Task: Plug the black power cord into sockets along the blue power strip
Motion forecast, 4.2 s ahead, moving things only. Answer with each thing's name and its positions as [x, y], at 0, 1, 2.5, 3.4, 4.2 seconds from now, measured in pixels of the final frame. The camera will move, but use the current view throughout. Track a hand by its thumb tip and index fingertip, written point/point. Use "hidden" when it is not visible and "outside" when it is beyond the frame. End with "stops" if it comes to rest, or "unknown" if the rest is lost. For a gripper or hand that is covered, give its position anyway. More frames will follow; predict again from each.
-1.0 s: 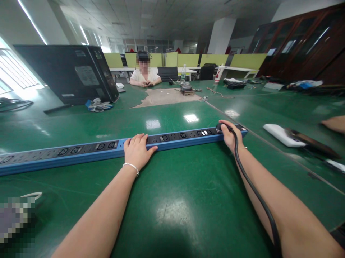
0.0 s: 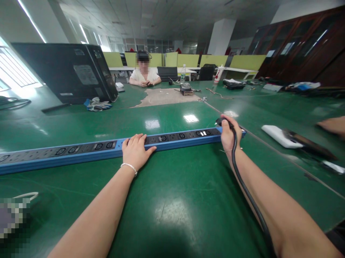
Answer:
black power cord with plug: [221, 122] [192, 134] [156, 135] [156, 143] [143, 122]
left hand: [154, 146]/[147, 136] [154, 147]/[147, 136] [154, 147]/[147, 136] [153, 147]/[157, 132] [142, 124]/[140, 117]
right hand: [224, 122]/[221, 117] [191, 132]/[188, 128] [153, 132]/[152, 128] [157, 146]/[153, 132] [161, 147]/[159, 135]

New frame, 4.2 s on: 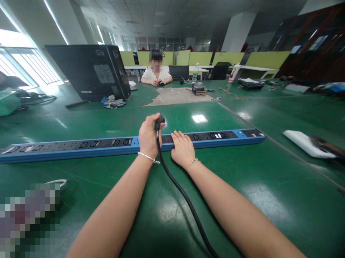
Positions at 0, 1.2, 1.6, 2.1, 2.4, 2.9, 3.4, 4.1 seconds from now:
black power cord with plug: [160, 121] [134, 142] [114, 128] [101, 137] [100, 139] stops
left hand: [159, 123]/[157, 117] [138, 143]/[138, 137] [116, 132]/[110, 125] [105, 139]/[102, 133] [103, 141]/[102, 134] [105, 143]/[105, 137] stops
right hand: [174, 147]/[172, 134] [174, 148]/[171, 134] [173, 148]/[169, 135] [175, 138]/[172, 138] stops

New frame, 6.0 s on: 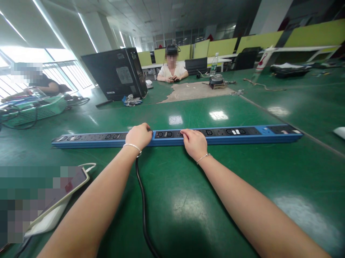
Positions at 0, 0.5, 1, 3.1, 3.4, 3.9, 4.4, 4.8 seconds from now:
black power cord with plug: [147, 132] [147, 134] [148, 132] hidden [177, 135] stops
right hand: [184, 134]/[180, 132] [193, 133]/[188, 127] [195, 134]/[194, 128] [195, 134]/[193, 128] [195, 134]/[193, 129] [199, 130]/[194, 130] [176, 140]/[174, 129] [178, 137]/[174, 129]

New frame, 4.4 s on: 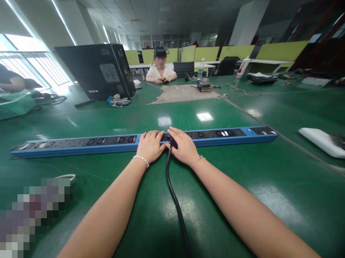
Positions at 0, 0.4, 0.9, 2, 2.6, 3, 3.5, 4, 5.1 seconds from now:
black power cord with plug: [171, 139] [170, 139] [171, 138] [221, 129] [212, 132] [212, 134] [213, 132] [252, 127] [244, 129]
right hand: [169, 143]/[166, 131] [170, 140]/[166, 132] [172, 139]/[166, 132] [223, 131]/[221, 123] [214, 135]/[209, 128] [213, 137]/[208, 129] [214, 132]/[214, 125] [254, 127]/[252, 123] [246, 128]/[244, 124]

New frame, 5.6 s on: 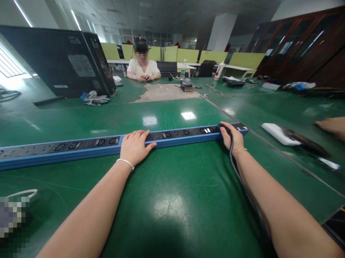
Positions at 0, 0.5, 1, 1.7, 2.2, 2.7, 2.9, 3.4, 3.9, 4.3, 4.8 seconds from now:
black power cord with plug: [222, 128] [222, 127] [235, 124] [229, 127] [232, 123] [222, 126] [223, 127] [222, 128] [201, 126] [197, 128] [195, 130]
right hand: [222, 128]/[221, 123] [222, 128]/[220, 123] [239, 122]/[239, 118] [231, 128]/[229, 123] [237, 123]/[235, 119] [223, 126]/[222, 121] [223, 127]/[221, 123] [222, 129]/[221, 123] [203, 125]/[201, 121] [197, 126]/[196, 122] [196, 131]/[194, 125]

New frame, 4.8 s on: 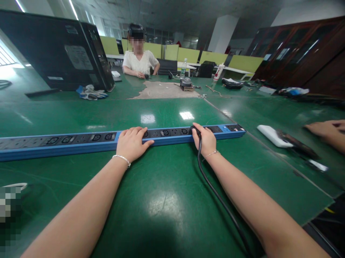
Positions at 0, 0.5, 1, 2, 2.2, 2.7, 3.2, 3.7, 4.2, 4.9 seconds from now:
black power cord with plug: [194, 129] [194, 129] [192, 125] [154, 129] [154, 129] [155, 133] [156, 134] [157, 134] [157, 134] [121, 119]
left hand: [153, 140]/[147, 129] [153, 141]/[147, 129] [153, 141]/[148, 129] [149, 140]/[148, 129] [149, 140]/[148, 129] [151, 140]/[148, 129] [154, 138]/[157, 127] [155, 136]/[158, 129] [155, 134]/[157, 130] [128, 122]/[121, 115]
right hand: [194, 130]/[192, 124] [194, 131]/[192, 124] [195, 124]/[193, 120] [152, 126]/[152, 124] [151, 127]/[152, 124] [154, 136]/[153, 125] [157, 144]/[158, 127] [160, 142]/[157, 128] [160, 142]/[159, 127] [161, 144]/[156, 133]

